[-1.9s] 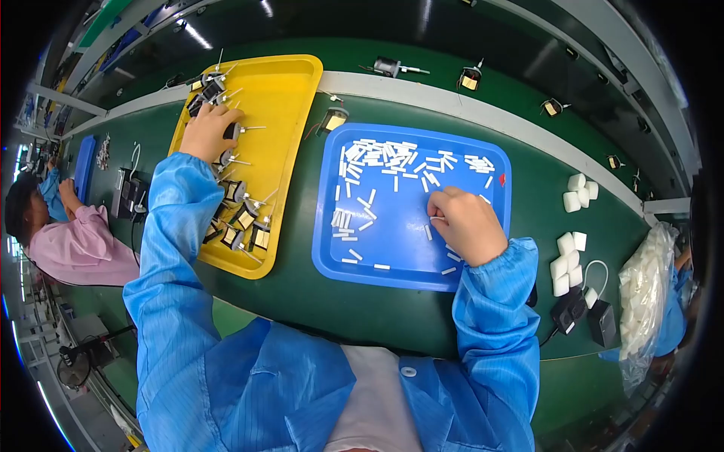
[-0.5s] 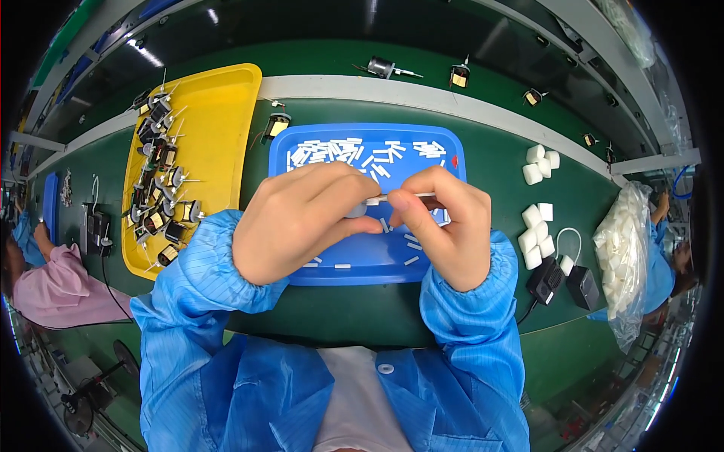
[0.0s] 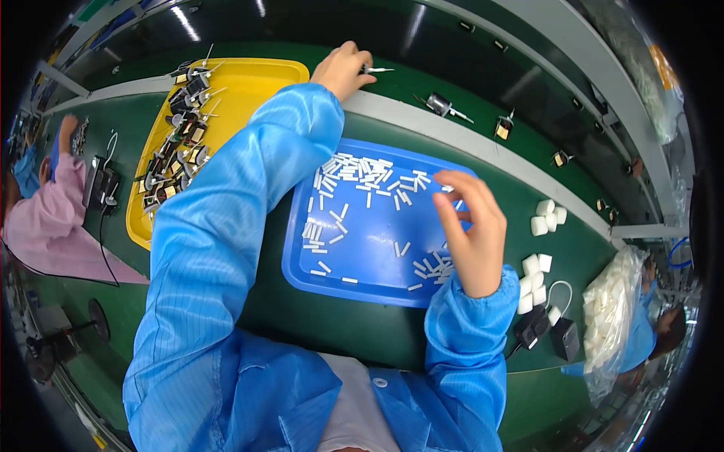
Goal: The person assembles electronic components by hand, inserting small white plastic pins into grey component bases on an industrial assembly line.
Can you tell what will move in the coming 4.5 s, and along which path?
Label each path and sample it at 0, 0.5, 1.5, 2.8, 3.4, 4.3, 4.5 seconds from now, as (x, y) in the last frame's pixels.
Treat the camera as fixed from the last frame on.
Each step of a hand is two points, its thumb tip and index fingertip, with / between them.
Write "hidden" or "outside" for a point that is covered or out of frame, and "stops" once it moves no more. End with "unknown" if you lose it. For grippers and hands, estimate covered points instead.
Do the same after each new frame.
black motor with grey base and shaft: (362, 70) (442, 101) stops
black motor with grey base and shaft: hidden hidden (227, 137) (393, 174) (348, 72) (369, 83) (369, 83)
black motor with grey base and shaft: hidden hidden hidden hidden hidden (208, 196) (204, 173)
small white plastic pin: hidden hidden (372, 203) (406, 178) hidden hidden hidden
left hand: (370, 78)/(366, 64) (208, 156)/(235, 143) (237, 141)/(235, 130) (378, 174)/(402, 161) (341, 73)/(349, 57) (205, 211)/(212, 185) (216, 186)/(209, 163)
right hand: (439, 198)/(442, 180) (416, 234)/(419, 219) (374, 209)/(373, 194) (413, 179)/(417, 182) (400, 200)/(402, 185) (392, 202)/(397, 193) (387, 203)/(389, 192)

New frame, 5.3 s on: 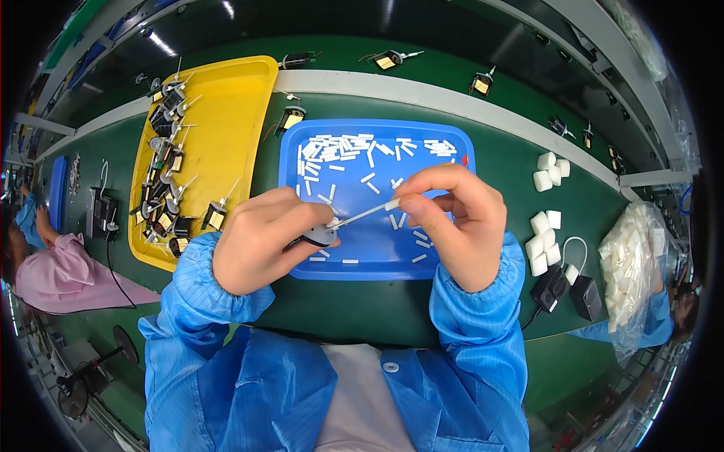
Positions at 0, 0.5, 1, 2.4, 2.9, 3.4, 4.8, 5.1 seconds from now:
black motor with grey base and shaft: (319, 234) (341, 227) (375, 151) (566, 119) stops
black motor with grey base and shaft: (294, 60) (294, 60) (294, 60) (326, 146) (312, 200) (354, 210) (376, 53) (376, 53)
black motor with grey base and shaft: hidden hidden hidden hidden hidden hidden (268, 51) (283, 39)
small white plastic pin: (393, 205) (371, 215) (397, 142) hidden hidden hidden hidden hidden
small white plastic pin: hidden hidden hidden (435, 175) (447, 187) (390, 202) hidden hidden
left hand: (320, 245)/(327, 220) (333, 241)/(345, 207) (368, 163)/(370, 144) (329, 174)/(323, 110) (335, 221)/(300, 183) (362, 227)/(355, 200) (274, 50)/(262, 45) (292, 42)/(281, 35)
right hand: (399, 201)/(401, 187) (374, 208)/(384, 200) (418, 156)/(419, 125) (429, 184)/(427, 163) (436, 192)/(438, 174) (405, 205)/(415, 197) (393, 189)/(392, 181) (378, 190)/(371, 175)

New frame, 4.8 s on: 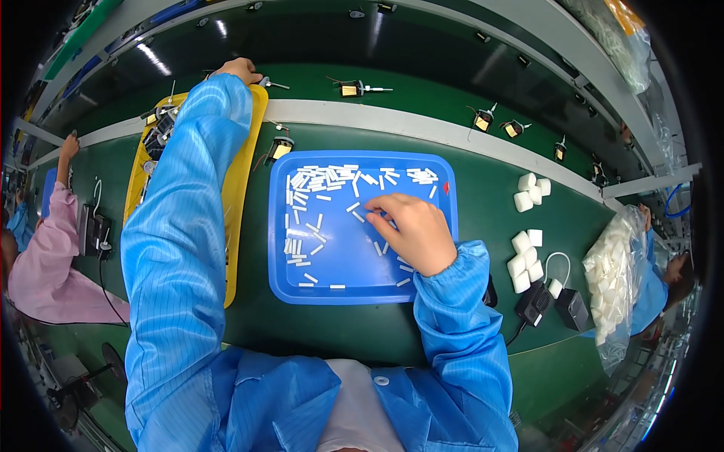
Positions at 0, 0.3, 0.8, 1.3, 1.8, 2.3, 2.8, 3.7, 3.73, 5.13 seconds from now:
black motor with grey base and shaft: (258, 79) (272, 68) (292, 130) (329, 234) (328, 238) (347, 232) (351, 92) (369, 88) stops
black motor with grey base and shaft: hidden hidden (285, 72) (285, 72) (285, 72) (285, 72) (285, 72) (326, 143) (324, 163) (348, 233)
small white plastic pin: hidden hidden (363, 204) (432, 207) (414, 212) (371, 232) hidden hidden hidden hidden
small white plastic pin: hidden hidden hidden hidden hidden hidden hidden (398, 188) (407, 187) (377, 227)
left hand: (264, 79)/(252, 73) (280, 71)/(271, 64) (311, 153)/(312, 111) (323, 226)/(348, 220) (314, 230)/(345, 242) (349, 234)/(363, 246) (361, 101)/(358, 80) (336, 150)/(339, 140) (338, 171)/(341, 157) (364, 250)/(359, 224)
right hand: (375, 217)/(374, 209) (361, 218)/(354, 203) (371, 217)/(360, 203) (439, 212)/(437, 194) (422, 214)/(422, 196) (382, 229)/(386, 224) (440, 169)/(436, 149) (401, 202)/(402, 181) (408, 200)/(411, 179) (393, 231)/(394, 218)

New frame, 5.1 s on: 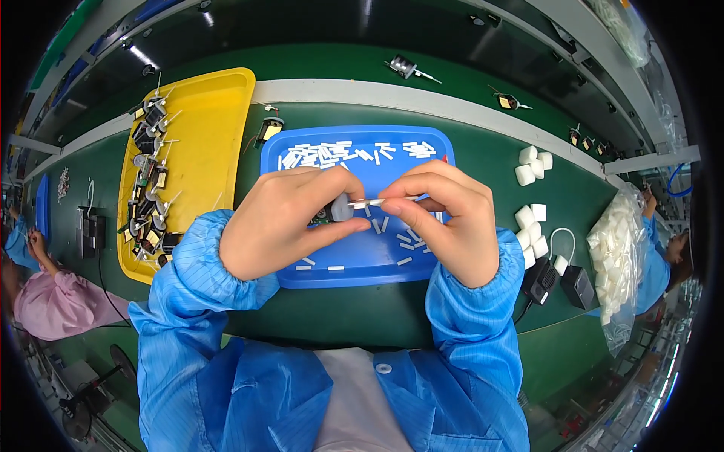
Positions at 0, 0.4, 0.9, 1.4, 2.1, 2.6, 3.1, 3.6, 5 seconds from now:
black motor with grey base and shaft: (336, 208) (366, 198) (301, 62) (466, 79) stops
black motor with grey base and shaft: hidden hidden hidden (204, 230) (239, 206) (327, 232) (335, 232) (382, 161) (385, 64)
black motor with grey base and shaft: hidden hidden hidden hidden (184, 60) (184, 60) (184, 60) (184, 60) (271, 113)
small white plastic pin: (371, 202) (384, 190) hidden hidden hidden hidden hidden hidden hidden
small white plastic pin: hidden hidden hidden (380, 200) (372, 204) (430, 199) (386, 214) (397, 159) hidden
left hand: (359, 228)/(353, 200) (377, 209)/(376, 182) (303, 65)/(300, 47) (186, 195)/(192, 172) (234, 211)/(233, 158) (302, 234)/(329, 204) (302, 230)/(338, 202) (337, 156)/(366, 132) (288, 122)/(275, 108)
right hand: (388, 206)/(389, 192) (389, 192)/(393, 178) (374, 197)/(375, 183) (387, 204)/(384, 195) (373, 209)/(369, 198) (432, 203)/(430, 181) (398, 214)/(398, 195) (399, 182)/(406, 161) (374, 186)/(367, 178)

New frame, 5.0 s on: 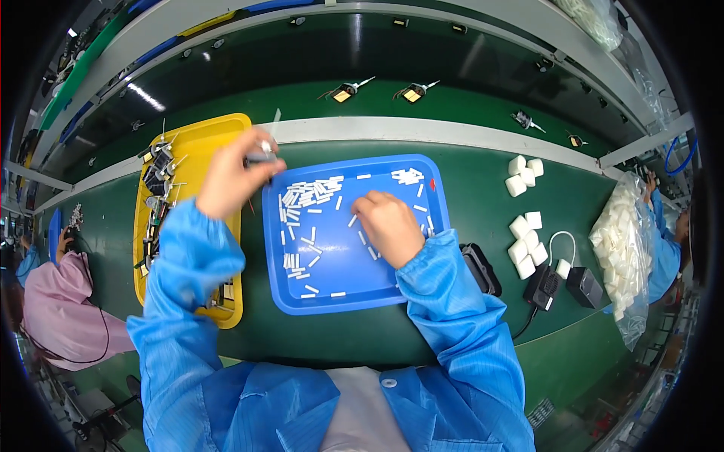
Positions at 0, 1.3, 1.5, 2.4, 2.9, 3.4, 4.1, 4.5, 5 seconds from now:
black motor with grey base and shaft: (260, 156) (289, 253) (278, 257) (282, 102) stops
black motor with grey base and shaft: hidden hidden hidden hidden (172, 215) (169, 213) (272, 249) (272, 262) (273, 255)
small white plastic pin: (353, 219) (341, 238) (342, 240) hidden hidden hidden hidden hidden hidden
small white plastic pin: hidden hidden hidden hidden (374, 216) (365, 210) (351, 223) (350, 221) (345, 222)
left hand: (279, 163)/(267, 151) (344, 271)/(333, 232) (344, 265)/(330, 219) (275, 120)/(281, 101) (182, 220)/(178, 193) (177, 214)/(174, 205) (300, 271)/(316, 227) (295, 270)/(300, 252) (292, 261)/(297, 247)
right hand: (365, 215)/(358, 208) (350, 233)/(346, 216) (344, 231)/(341, 212) (357, 210)/(355, 199) (380, 218)/(377, 209) (373, 214)/(369, 206) (352, 232)/(350, 210) (351, 228)/(350, 208) (345, 227)/(343, 210)

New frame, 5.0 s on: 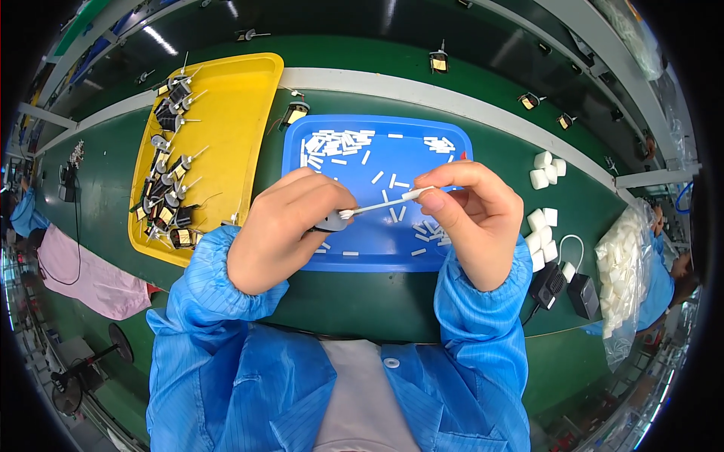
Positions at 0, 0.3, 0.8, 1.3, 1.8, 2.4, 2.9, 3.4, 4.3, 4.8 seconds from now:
black motor with grey base and shaft: (331, 219) (345, 214) (389, 160) (362, 35) stops
black motor with grey base and shaft: (247, 35) (247, 35) (247, 35) (247, 35) (301, 10) (320, 201) (332, 207) (376, 179) (350, 57) (350, 57)
small white plastic pin: (416, 193) (380, 202) (402, 162) hidden hidden hidden hidden hidden hidden hidden
small white plastic pin: hidden hidden hidden hidden (378, 186) (393, 177) (380, 186) hidden hidden hidden
left hand: (333, 222)/(346, 209) (334, 221)/(360, 200) (376, 163)/(397, 149) (338, 38)/(341, 18) (309, 37)/(299, 27) (351, 234)/(348, 205) (361, 232)/(357, 194) (374, 211)/(380, 167) (224, 135)/(236, 113) (199, 161)/(186, 146)
right hand: (416, 198)/(416, 179) (391, 201)/(394, 190) (409, 161)/(421, 150) (404, 170)/(406, 162) (393, 185)/(387, 176) (404, 174)/(398, 157) (391, 186)/(388, 166) (374, 194)/(385, 187) (399, 177)/(399, 170) (378, 190)/(376, 179)

